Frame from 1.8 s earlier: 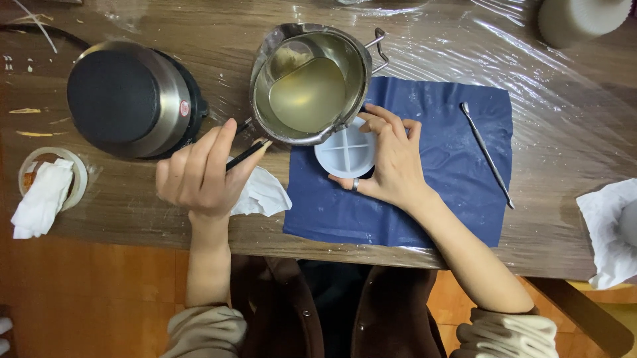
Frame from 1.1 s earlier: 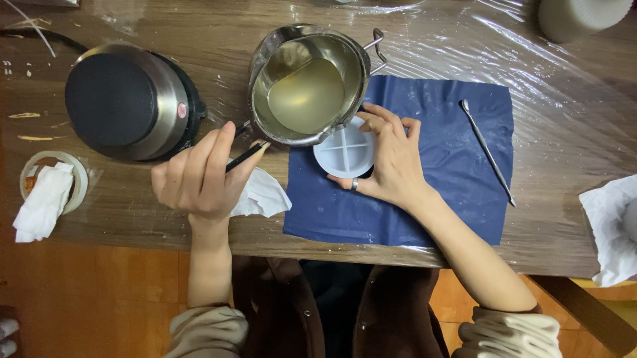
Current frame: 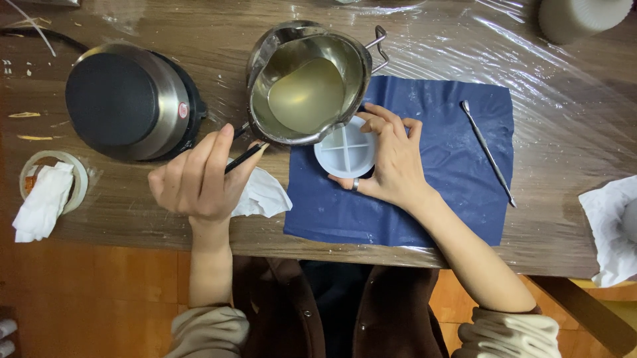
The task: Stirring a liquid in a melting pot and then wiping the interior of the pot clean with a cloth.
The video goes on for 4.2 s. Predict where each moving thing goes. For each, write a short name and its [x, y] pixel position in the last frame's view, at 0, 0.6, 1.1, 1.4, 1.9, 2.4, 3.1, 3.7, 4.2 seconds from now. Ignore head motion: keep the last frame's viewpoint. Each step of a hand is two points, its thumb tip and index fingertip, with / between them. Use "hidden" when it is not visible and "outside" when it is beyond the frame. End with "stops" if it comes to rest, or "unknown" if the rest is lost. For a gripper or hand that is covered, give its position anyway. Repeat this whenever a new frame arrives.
stainless steel melting pot with black handle: [308, 84] [308, 83] [307, 83] [307, 83] [308, 83] [309, 83] [310, 82] [337, 83] [343, 87]
left hand: [260, 140]/[229, 131] [260, 139]/[229, 132] [260, 139]/[228, 132] [258, 139]/[228, 131] [259, 139]/[228, 132] [260, 139]/[229, 131] [267, 137]/[232, 124] [287, 136]/[253, 123] [292, 136]/[259, 124]
right hand: [327, 178]/[362, 134] [326, 182]/[363, 134] [328, 178]/[365, 134] [328, 178]/[365, 134] [328, 179]/[363, 134] [326, 183]/[363, 134] [329, 181]/[363, 134] [387, 143]/[394, 119] [397, 132]/[407, 81]

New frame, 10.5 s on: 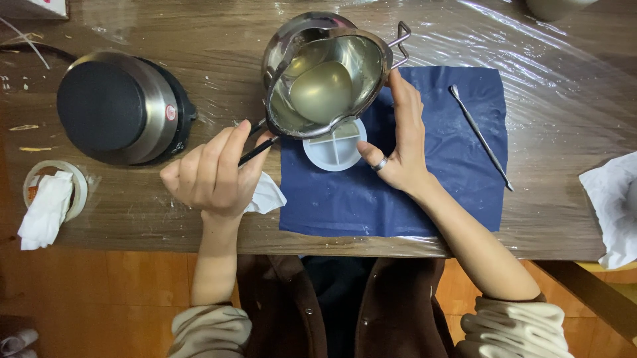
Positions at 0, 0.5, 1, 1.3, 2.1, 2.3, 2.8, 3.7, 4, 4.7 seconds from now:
stainless steel melting pot with black handle: [326, 77] [327, 78] [325, 85] [328, 92] [334, 98] [335, 99] stops
left hand: [267, 130]/[246, 126] [273, 132]/[244, 120] [275, 142]/[241, 124] [273, 152]/[242, 133] [272, 151]/[248, 142] [274, 150]/[249, 144] [272, 151]/[251, 146] [271, 151]/[254, 148] stops
right hand: [356, 143]/[393, 69] [356, 144]/[393, 69] [372, 146]/[400, 72] [395, 133]/[407, 75] [413, 116]/[406, 91] [413, 114]/[408, 93] [415, 114]/[408, 96] [417, 114]/[409, 99] [416, 113]/[410, 101] [420, 115]/[412, 104]

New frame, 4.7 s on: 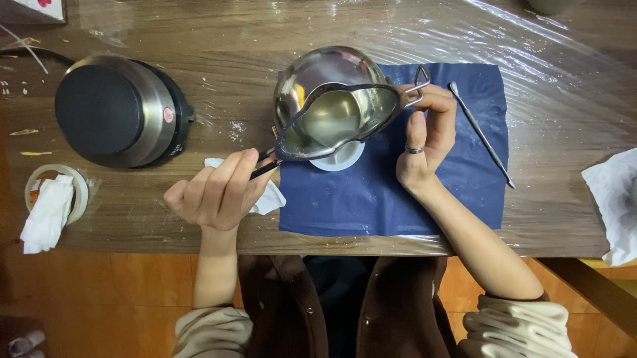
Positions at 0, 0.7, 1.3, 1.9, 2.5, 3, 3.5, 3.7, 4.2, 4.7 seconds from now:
stainless steel melting pot with black handle: [334, 102] [334, 103] [334, 103] [334, 104] [334, 103] [334, 104] [334, 103] [333, 101] [325, 100] [317, 104]
left hand: [269, 156]/[254, 153] [266, 158]/[254, 155] [266, 156]/[255, 154] [264, 156]/[255, 155] [264, 158]/[254, 156] [264, 157]/[254, 157] [266, 156]/[251, 154] [268, 152]/[251, 152] [260, 147]/[239, 143] [251, 151]/[231, 148]
right hand: [418, 114]/[409, 103] [419, 114]/[411, 104] [419, 113]/[410, 105] [419, 116]/[412, 105] [417, 115]/[413, 105] [413, 117]/[413, 104] [410, 117]/[412, 102] [410, 115]/[410, 101] [405, 120]/[395, 99] [367, 130]/[378, 109]

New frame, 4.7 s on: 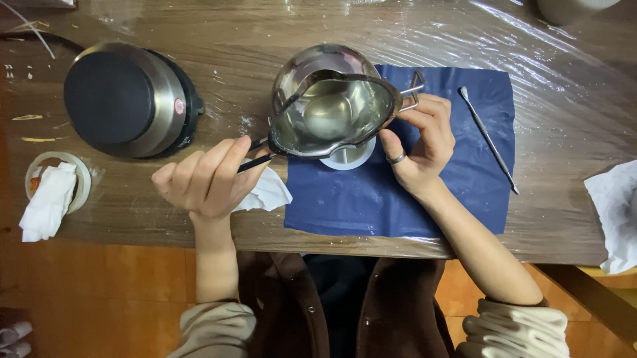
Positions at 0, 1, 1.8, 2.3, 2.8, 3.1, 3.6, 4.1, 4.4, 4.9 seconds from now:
left hand: [264, 146]/[244, 142] [257, 152]/[244, 149] [254, 157]/[245, 153] [251, 156]/[247, 155] [251, 158]/[249, 157] [245, 155]/[249, 158] [246, 158]/[250, 160] stops
right hand: [381, 130]/[393, 109] [374, 131]/[389, 115] [374, 132]/[390, 118] [375, 133]/[391, 119] [375, 135]/[391, 123] stops

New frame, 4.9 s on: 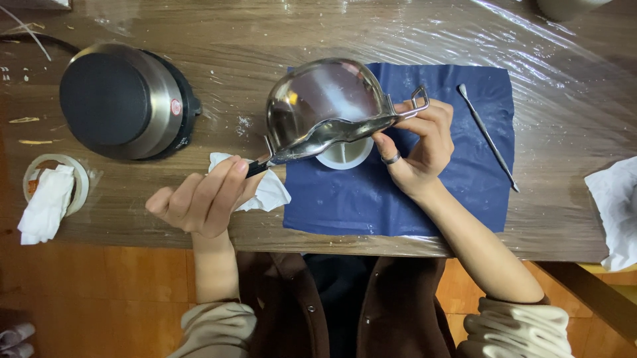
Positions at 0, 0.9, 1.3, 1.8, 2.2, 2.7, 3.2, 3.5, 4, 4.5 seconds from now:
left hand: [247, 163]/[246, 162] [254, 163]/[246, 163] [255, 162]/[246, 165] [254, 167]/[245, 166] [256, 166]/[244, 166] [256, 167]/[245, 168] [255, 171]/[247, 168] stops

